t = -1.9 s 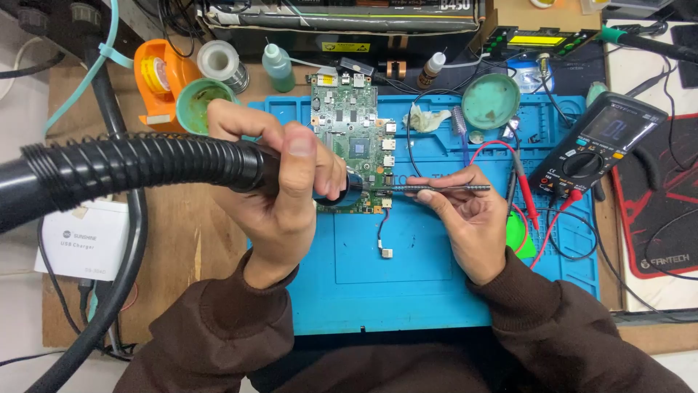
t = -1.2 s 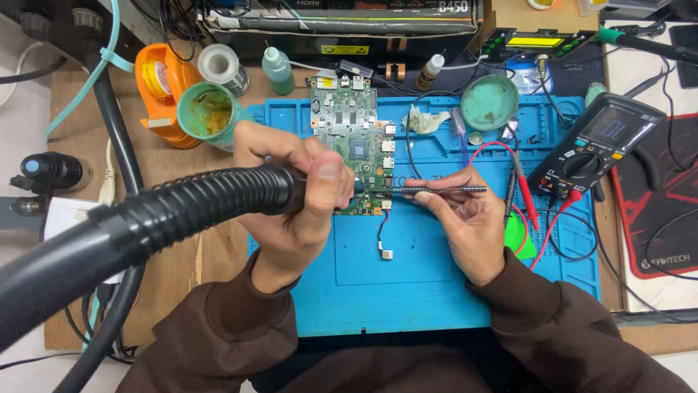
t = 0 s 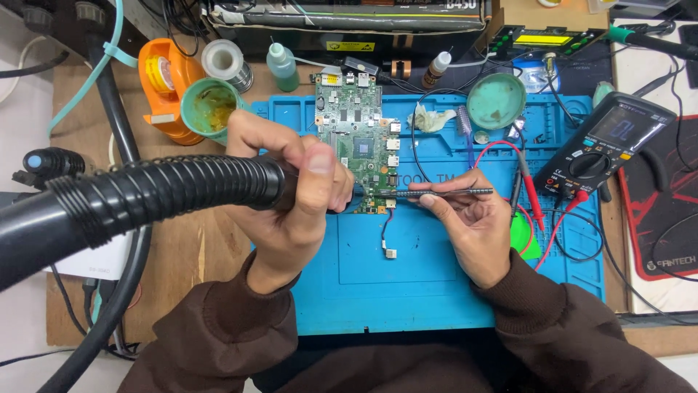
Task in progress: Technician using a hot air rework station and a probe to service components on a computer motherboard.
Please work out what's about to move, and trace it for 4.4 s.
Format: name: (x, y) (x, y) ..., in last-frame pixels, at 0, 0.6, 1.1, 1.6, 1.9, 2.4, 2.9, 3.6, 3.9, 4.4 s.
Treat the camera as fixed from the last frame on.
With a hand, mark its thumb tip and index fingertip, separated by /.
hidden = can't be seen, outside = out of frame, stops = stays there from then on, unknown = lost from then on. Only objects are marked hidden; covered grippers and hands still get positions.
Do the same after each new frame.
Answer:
black hot air gun with hose: (284, 186) (208, 184) (225, 187) (224, 174) (283, 181) (269, 174) (238, 174) (54, 249) (33, 270) (35, 267)
black tweezers: (436, 192) (447, 189) (443, 197) (441, 199) (440, 201) (438, 201) (438, 201) (414, 153) (344, 147) (325, 145)
left hand: (327, 146)/(294, 160) (241, 134)/(214, 143) (266, 142)/(238, 156) (262, 137)/(237, 149) (327, 156)/(296, 160) (307, 145)/(281, 153) (274, 136)/(251, 149) outside outside outside
right hand: (424, 200)/(436, 193) (436, 195)/(447, 189) (431, 203)/(442, 197) (428, 206)/(440, 200) (426, 208)/(438, 201) (425, 209)/(436, 202) (426, 208)/(438, 203) (402, 162)/(420, 146) (330, 154)/(336, 143) (313, 150)/(320, 141)

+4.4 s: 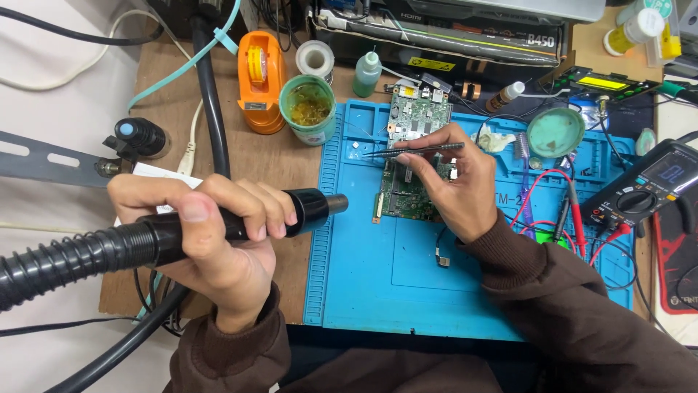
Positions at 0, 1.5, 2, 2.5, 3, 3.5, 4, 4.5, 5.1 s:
black hot air gun with hose: (229, 226) (262, 222) (242, 221) (236, 222) (368, 198) (497, 173) (480, 182) stops
black tweezers: (414, 151) (425, 148) (400, 143) (399, 142) (521, 205) (518, 225) (522, 224) (520, 234) (538, 228)
tiny square chip: (356, 144) (356, 144) (356, 144) (350, 144) (451, 184) (466, 193) (483, 203) (491, 210) (508, 209)
left hand: (202, 193)/(187, 196) (237, 182)/(216, 186) (218, 185)/(199, 192) (217, 187)/(195, 193) (416, 165)/(380, 173) (563, 160)/(521, 176) (534, 170)/(494, 181) (537, 180)/(494, 185) (536, 179)/(496, 188)
right hand: (402, 153)/(411, 146) (415, 150)/(424, 145) (389, 147)/(396, 139) (386, 148)/(395, 137) (506, 204)/(529, 204) (495, 225)/(519, 225) (505, 222)/(523, 221) (500, 228)/(516, 225) (517, 226)/(545, 221)

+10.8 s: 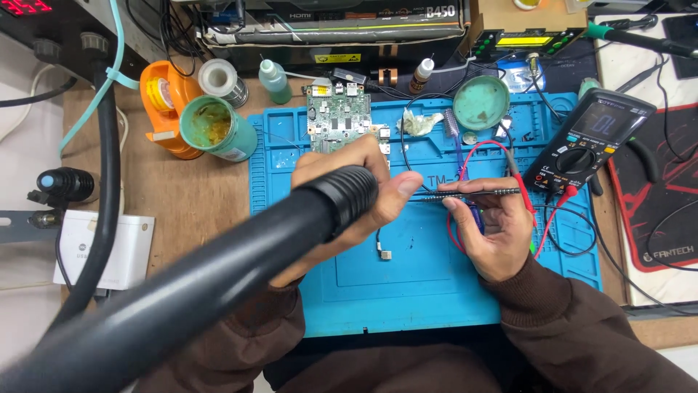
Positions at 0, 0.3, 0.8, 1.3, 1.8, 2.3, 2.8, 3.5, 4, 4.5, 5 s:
black hot air gun with hose: (363, 188) (358, 186) (332, 176) (307, 166) (349, 173) (336, 183) (337, 182) (330, 177) (342, 186) (348, 190) (342, 186)
left hand: (413, 178)/(370, 200) (412, 174)/(368, 195) (389, 160)/(355, 184) (327, 206)/(317, 150) (408, 148)/(362, 180) (387, 155)/(357, 188) (388, 156)/(358, 182) (382, 153)/(347, 184) (392, 161)/(363, 186) (397, 168)/(366, 191) (394, 165)/(369, 190)

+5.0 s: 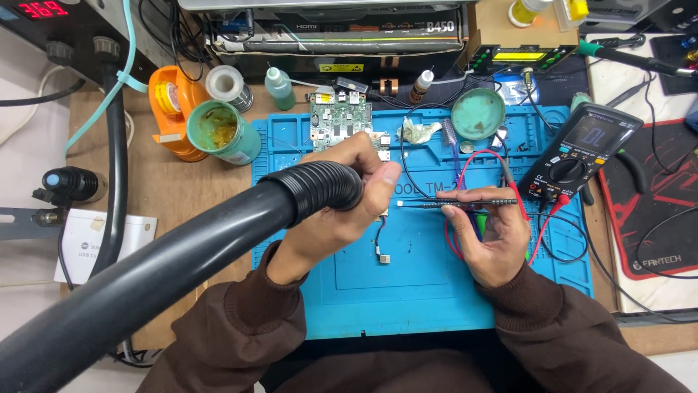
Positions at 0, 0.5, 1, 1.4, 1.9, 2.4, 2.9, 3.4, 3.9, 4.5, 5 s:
black hot air gun with hose: (348, 188) (349, 189) (349, 189) (341, 189) (349, 193) (347, 191) (343, 197) (345, 193) (348, 192) (332, 192) (332, 189)
black tweezers: (459, 203) (460, 203) (459, 203) (439, 193) (441, 186) (441, 187) (441, 187) (441, 187) (443, 186) (431, 197) (429, 194)
left hand: (398, 169)/(373, 193) (399, 169)/(369, 194) (399, 171)/(370, 193) (390, 170)/(362, 192) (396, 174)/(368, 196) (398, 169)/(370, 194) (391, 175)/(364, 202) (392, 172)/(365, 196) (395, 169)/(365, 194) (378, 165)/(352, 192) (377, 162)/(354, 192)
right hand: (445, 206)/(463, 198) (444, 207)/(464, 199) (445, 207)/(463, 199) (424, 198)/(443, 188) (427, 191)/(446, 181) (425, 192)/(444, 182) (427, 191)/(446, 183) (426, 192)/(445, 182) (427, 192)/(447, 182) (418, 201)/(437, 195) (416, 199)/(435, 190)

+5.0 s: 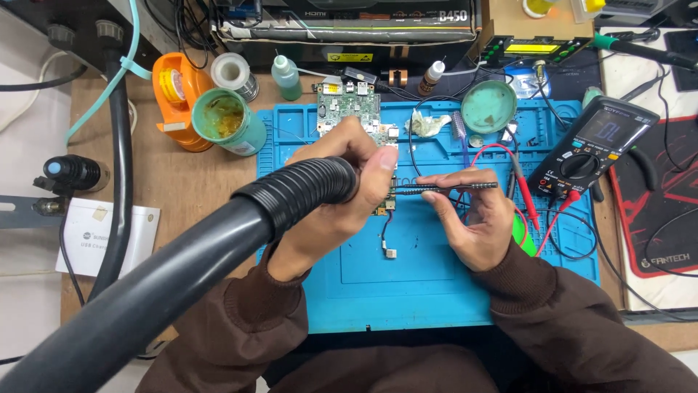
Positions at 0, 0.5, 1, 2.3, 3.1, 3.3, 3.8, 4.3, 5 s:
black tweezers: (438, 188) (425, 193) (424, 195) (422, 193) (425, 195) (425, 196) (429, 192) (425, 192) (424, 194)
right hand: (424, 193)/(445, 183) (411, 200)/(428, 190) (409, 203)/(427, 191) (410, 202)/(426, 190) (410, 202)/(429, 194) (410, 202)/(428, 194) (416, 200)/(434, 190) (412, 203)/(430, 189) (411, 203)/(429, 191)

